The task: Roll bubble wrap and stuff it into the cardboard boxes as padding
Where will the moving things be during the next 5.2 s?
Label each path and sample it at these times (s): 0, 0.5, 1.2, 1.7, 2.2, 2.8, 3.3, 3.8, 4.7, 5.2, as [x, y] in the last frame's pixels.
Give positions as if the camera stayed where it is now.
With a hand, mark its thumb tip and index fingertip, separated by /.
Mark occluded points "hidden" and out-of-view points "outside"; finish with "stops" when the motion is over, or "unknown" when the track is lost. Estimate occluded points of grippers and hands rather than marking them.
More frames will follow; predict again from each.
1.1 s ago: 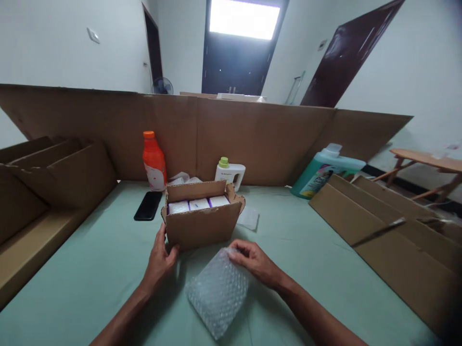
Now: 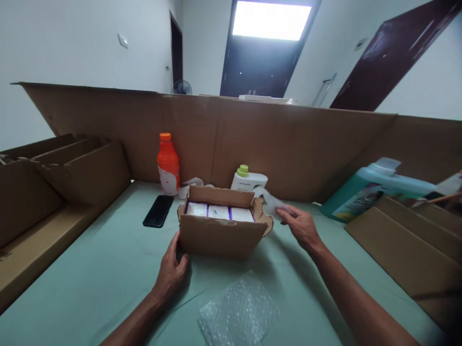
cardboard box of white and purple packs: [222, 225] [224, 223] [219, 222] [219, 226] [219, 226] [227, 238] [231, 243] stops
clear bubble wrap sheet: [238, 312] [238, 312] [238, 312] [232, 332] [218, 333] [222, 314] [219, 310] [213, 325] [264, 296] [229, 229]
long bubble wrap strip: [273, 204] [210, 174] [203, 184] stops
left hand: [186, 252]/[180, 230] [185, 253]/[180, 231] [188, 257]/[183, 231] [209, 328]/[205, 316] [176, 303]/[179, 279] [194, 264]/[191, 243] outside/[208, 333] [172, 327]/[174, 301] outside [195, 225]/[190, 231]
right hand: [272, 206]/[268, 208] [223, 177]/[222, 172] [262, 230]/[246, 232] [256, 299]/[258, 298] [259, 316]/[259, 296] [251, 266]/[251, 261] outside/[212, 321] [271, 326]/[269, 311] outside [261, 234]/[280, 246]

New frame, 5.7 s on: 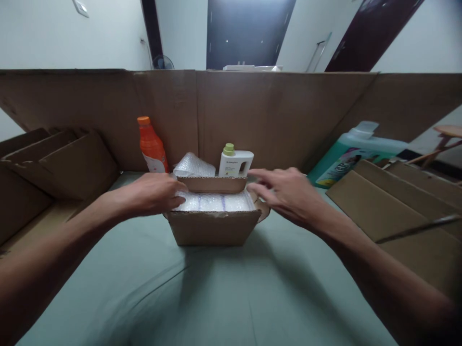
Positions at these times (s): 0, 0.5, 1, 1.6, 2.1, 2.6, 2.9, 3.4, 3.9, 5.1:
cardboard box of white and purple packs: [214, 213] [214, 215] [174, 227] [245, 250] [322, 219] [358, 205] [359, 205] [358, 201] stops
clear bubble wrap sheet: [214, 201] [212, 200] [174, 217] [249, 242] [334, 203] [371, 191] [371, 187] hidden hidden hidden
long bubble wrap strip: [193, 166] [193, 166] [193, 166] [193, 166] [193, 166] [193, 166] [193, 166] [193, 166] [193, 166] [205, 269]
left hand: [178, 201]/[182, 198] [192, 226]/[180, 203] [141, 250]/[131, 234] [203, 263]/[194, 237] [287, 253]/[274, 218] [288, 274]/[291, 256] [289, 275]/[293, 260] [286, 276]/[294, 262] [206, 286]/[215, 269] unknown
right hand: [254, 189]/[251, 186] [241, 225]/[247, 200] [201, 242]/[211, 204] [288, 320]/[311, 259] [339, 255]/[383, 238] [354, 229]/[415, 228] [355, 228]/[408, 228] [338, 245]/[337, 233] [263, 237]/[257, 233] [202, 265]/[199, 259]

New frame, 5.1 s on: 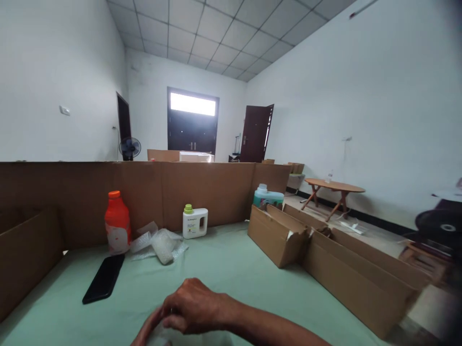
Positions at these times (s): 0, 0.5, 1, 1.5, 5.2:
long bubble wrap strip: [170, 338] [192, 342] outside [167, 296] [227, 278]
right hand: [166, 325]/[163, 322] [209, 332]/[199, 319] [223, 308]/[219, 305] [202, 278]/[199, 269] [242, 285]/[240, 267]

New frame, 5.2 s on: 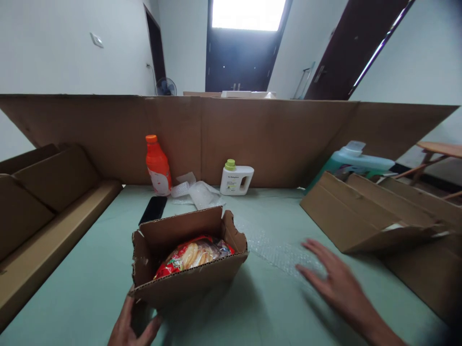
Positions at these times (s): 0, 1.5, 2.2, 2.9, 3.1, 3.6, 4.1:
long bubble wrap strip: [274, 250] [275, 326] [264, 313] [264, 302] [266, 306] [265, 310] [264, 304]
cardboard box with red snack bag: [189, 259] [222, 235] stops
right hand: [296, 266]/[295, 245] [279, 286]/[268, 283] outside outside/[291, 320] outside/[297, 339] outside outside

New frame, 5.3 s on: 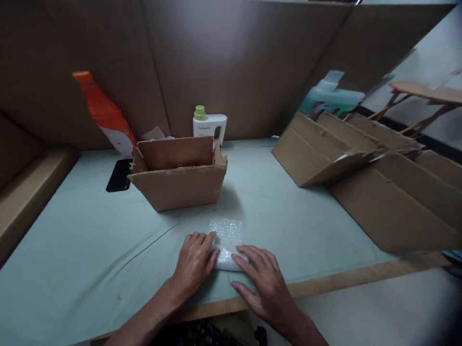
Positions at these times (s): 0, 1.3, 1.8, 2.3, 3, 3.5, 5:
long bubble wrap strip: [227, 245] hidden hidden [158, 164] [127, 203] [285, 198] hidden
cardboard box with red snack bag: [180, 175] [185, 171] [187, 178] [186, 171] [155, 213] [323, 235] hidden
left hand: [214, 248]/[216, 235] [148, 199]/[158, 191] [147, 201]/[157, 189] [144, 205]/[123, 181] [132, 244]/[121, 228] [269, 233]/[263, 202] [208, 260]/[214, 242]

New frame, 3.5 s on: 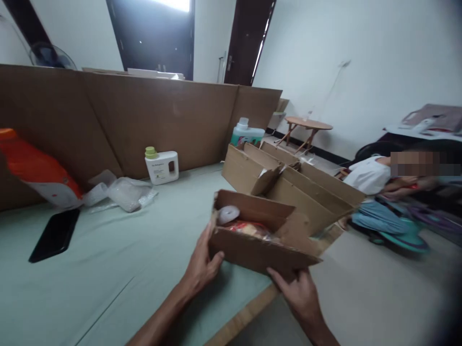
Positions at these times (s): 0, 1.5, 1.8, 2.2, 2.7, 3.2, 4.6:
folded bubble wrap piece: [125, 195] [125, 195] [125, 195] [105, 201] [110, 229] [124, 254] [148, 260]
left hand: [222, 251]/[214, 222] [167, 303]/[175, 279] [114, 261]/[122, 253] [116, 262]/[123, 252] [109, 263]/[113, 256] [77, 262]/[76, 256] [93, 256]/[98, 253]

